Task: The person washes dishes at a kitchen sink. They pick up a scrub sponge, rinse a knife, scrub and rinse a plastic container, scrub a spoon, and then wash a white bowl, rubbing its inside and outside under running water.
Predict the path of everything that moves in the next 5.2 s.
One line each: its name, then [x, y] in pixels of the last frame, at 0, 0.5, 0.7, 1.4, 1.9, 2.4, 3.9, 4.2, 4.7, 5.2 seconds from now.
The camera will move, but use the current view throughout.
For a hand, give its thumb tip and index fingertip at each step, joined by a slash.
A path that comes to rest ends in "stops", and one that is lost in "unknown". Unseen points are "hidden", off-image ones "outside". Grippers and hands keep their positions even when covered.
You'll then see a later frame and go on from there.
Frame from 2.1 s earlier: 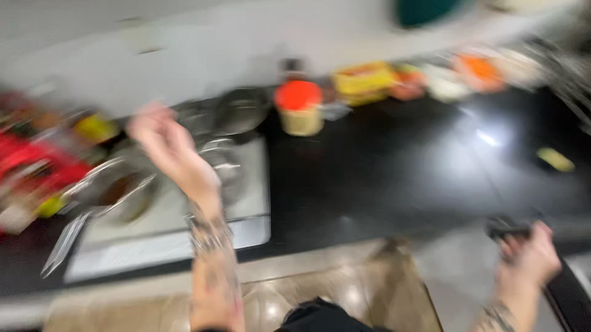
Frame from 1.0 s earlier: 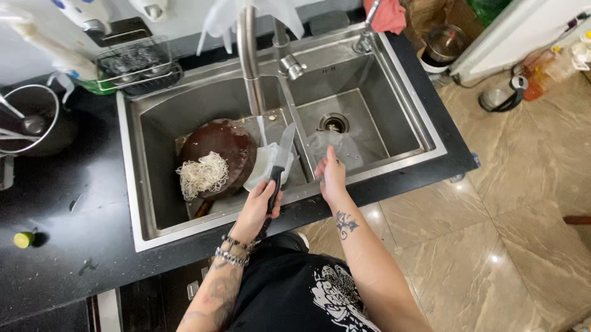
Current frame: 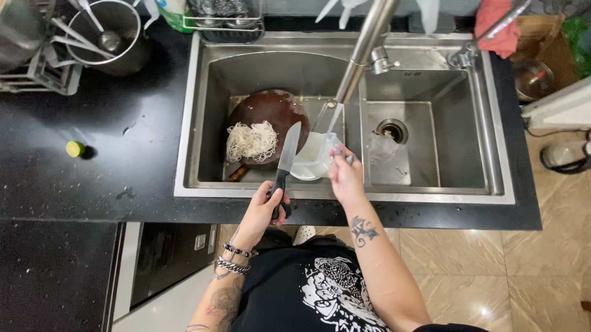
black-handled kitchen knife: [284, 164] [260, 150] [256, 138] [261, 117] [251, 122] [243, 107] [231, 87] [246, 89] [275, 102] [324, 143]
grey scrub sponge: [345, 158] [284, 156] [277, 144] [259, 119] [280, 89] [260, 103] [256, 113] [246, 115] [290, 134] [331, 151]
left hand: [281, 190]/[282, 195] [256, 176]/[261, 179] [252, 164]/[255, 169] [250, 148]/[252, 149] [240, 149]/[237, 152] [234, 128]/[231, 126] [228, 119]/[217, 113] [237, 125]/[229, 114] [254, 125]/[250, 112] [306, 150]/[303, 144]
right hand: [338, 155]/[339, 150] [288, 138]/[272, 138] [290, 133]/[266, 126] [265, 125]/[263, 122] [286, 91]/[287, 90] [272, 105]/[263, 105] [271, 106]/[263, 107] [254, 107]/[244, 105] [268, 118]/[255, 126] [320, 160]/[333, 151]

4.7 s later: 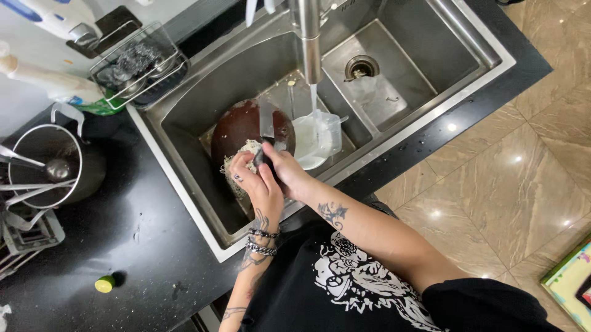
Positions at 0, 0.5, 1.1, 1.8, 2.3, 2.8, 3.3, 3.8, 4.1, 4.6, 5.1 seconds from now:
black-handled kitchen knife: [266, 132] [327, 134] [370, 82] [361, 72] [359, 73] [403, 63] [397, 94] [392, 84] stops
grey scrub sponge: [293, 147] [336, 136] [395, 79] [391, 88] [397, 80] [411, 77] [408, 98] hidden hidden hidden hidden
clear plastic container: [319, 136] [319, 136] [319, 136] [319, 136] [319, 136] [319, 136] [332, 121] [336, 96] [329, 74] [323, 88] [284, 109]
left hand: [263, 165]/[252, 156] [314, 149]/[306, 145] [349, 80]/[351, 95] [352, 65]/[354, 73] [343, 71]/[346, 79] [331, 115]/[322, 106] [320, 114]/[321, 124] [337, 95]/[330, 107] [363, 93]/[355, 98] [349, 109]/[347, 109] [272, 127]/[276, 128]
right hand: [266, 147]/[258, 161] [332, 150]/[338, 135] [396, 92]/[397, 84] [383, 99]/[386, 101] [389, 88]/[388, 96] [420, 81]/[421, 84] [410, 99]/[413, 98] [383, 70]/[400, 76] [385, 69]/[393, 82] [385, 71]/[392, 86] [392, 78]/[393, 91]

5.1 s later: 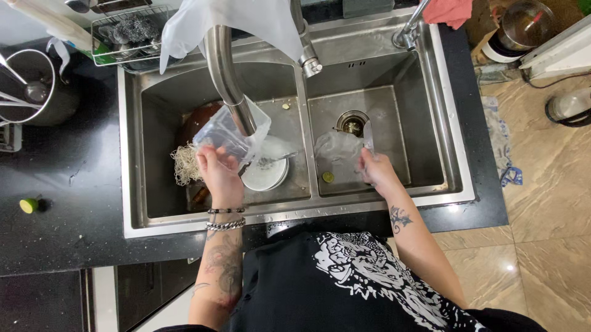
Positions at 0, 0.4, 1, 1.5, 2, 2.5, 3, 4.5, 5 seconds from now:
grey scrub sponge: hidden [360, 168] [215, 175] [161, 144] [208, 126] [206, 130] [226, 133] [199, 124] [187, 126]
clear plastic container: [232, 135] [195, 133] [166, 171] [99, 158] [68, 181] [81, 176] [87, 153] [86, 152] [76, 165]
left hand: [207, 148]/[211, 150] [151, 162]/[167, 146] [170, 171]/[189, 173] [154, 153]/[173, 147] [156, 162]/[170, 177] [145, 156]/[156, 177] [127, 154]/[141, 162] [124, 148]/[146, 168] [135, 150]/[154, 172]
right hand: [363, 149]/[360, 162] [366, 142]/[360, 160] [211, 186]/[216, 170] [162, 181]/[148, 156] [205, 119]/[208, 124] [179, 140]/[180, 131] [229, 128]/[218, 121] [195, 121]/[206, 104] [187, 119]/[182, 115]

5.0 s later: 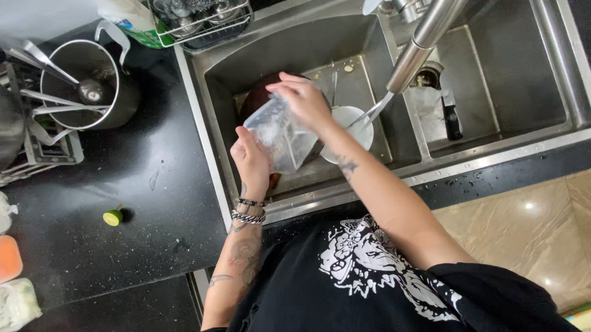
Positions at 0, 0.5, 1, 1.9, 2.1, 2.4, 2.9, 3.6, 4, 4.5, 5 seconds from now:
grey scrub sponge: [278, 96] [294, 89] [308, 83] [300, 129] [323, 106] [326, 117] [329, 94] [290, 127] [287, 116] [303, 112] [269, 139]
clear plastic container: [281, 135] [283, 106] [295, 134] [289, 112] [285, 116] [284, 123] [298, 111] [293, 123] [294, 119] [282, 126] [280, 107]
left hand: [240, 129]/[258, 151] [262, 124]/[279, 135] [265, 141]/[276, 159] [240, 131]/[263, 115] [239, 136]/[261, 117] [246, 138]/[256, 131] [245, 126]/[245, 121] [256, 137]/[266, 130] [273, 136]/[262, 122] [288, 147]/[275, 130] [275, 141]/[264, 121]
right hand: [280, 87]/[270, 84] [306, 116]/[290, 114] [312, 79]/[298, 82] [296, 144]/[288, 124] [321, 112]/[322, 86] [333, 94]/[327, 97] [318, 88]/[314, 110] [283, 135]/[291, 106] [292, 100]/[281, 101] [306, 82]/[294, 86] [268, 127]/[258, 129]

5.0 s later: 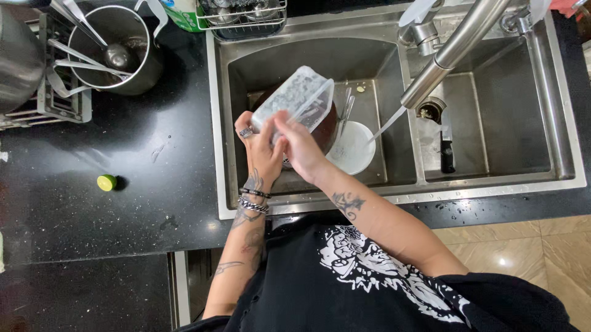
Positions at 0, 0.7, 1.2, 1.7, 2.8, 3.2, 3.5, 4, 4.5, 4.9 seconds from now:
grey scrub sponge: [278, 135] [290, 134] [298, 133] [314, 109] [318, 118] [323, 124] [331, 104] [318, 110] [291, 111] [321, 105]
clear plastic container: [295, 106] [295, 125] [297, 126] [295, 133] [296, 138] [277, 131] [286, 145] [288, 142] [290, 147] [287, 132]
left hand: [284, 137]/[278, 116] [273, 116]/[265, 106] [249, 124]/[261, 117] [255, 127]/[269, 122] [278, 126]/[275, 121] [234, 121]/[242, 119] [246, 133]/[251, 131] [257, 136]/[258, 130] [276, 146]/[272, 122] [265, 142]/[263, 119]
right hand: [280, 123]/[269, 124] [304, 152]/[292, 140] [301, 164]/[295, 142] [297, 139]/[302, 117] [305, 144]/[317, 141] [327, 107]/[329, 119] [352, 79]/[330, 89] [308, 119]/[320, 94] [293, 124]/[281, 113] [311, 103]/[309, 89]

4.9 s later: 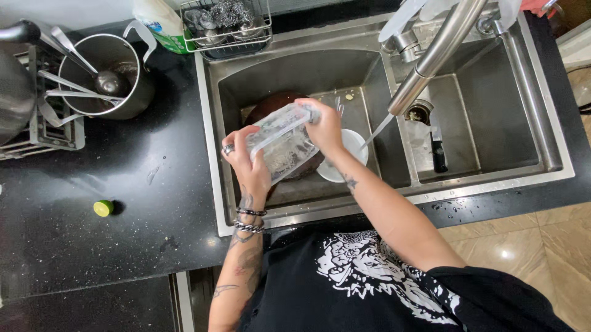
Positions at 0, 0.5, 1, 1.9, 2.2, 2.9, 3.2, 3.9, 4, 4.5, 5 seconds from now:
grey scrub sponge: [311, 114] [302, 138] [299, 146] [292, 103] hidden hidden hidden [434, 166] [449, 162] [449, 164] [451, 157]
clear plastic container: [280, 143] [281, 116] [262, 127] [284, 157] [271, 142] [288, 148] [290, 151] [438, 128] [456, 126] [441, 135] [450, 134]
left hand: [258, 154]/[256, 132] [266, 145]/[255, 141] [252, 134]/[255, 134] [287, 157]/[289, 153] [276, 145]/[278, 146] [280, 152]/[281, 150] [275, 159]/[270, 149] [328, 173]/[322, 173] [335, 177]/[327, 175] [340, 124]/[323, 107] [330, 121]/[326, 121]
right hand: [301, 113]/[299, 100] [292, 141]/[289, 136] [291, 151]/[299, 117] [282, 105]/[278, 100] [294, 117]/[276, 121] [308, 121]/[287, 123] [309, 164]/[307, 156] [453, 146]/[434, 138] [463, 144]/[450, 137] [448, 145]/[442, 147] [463, 137]/[456, 140]

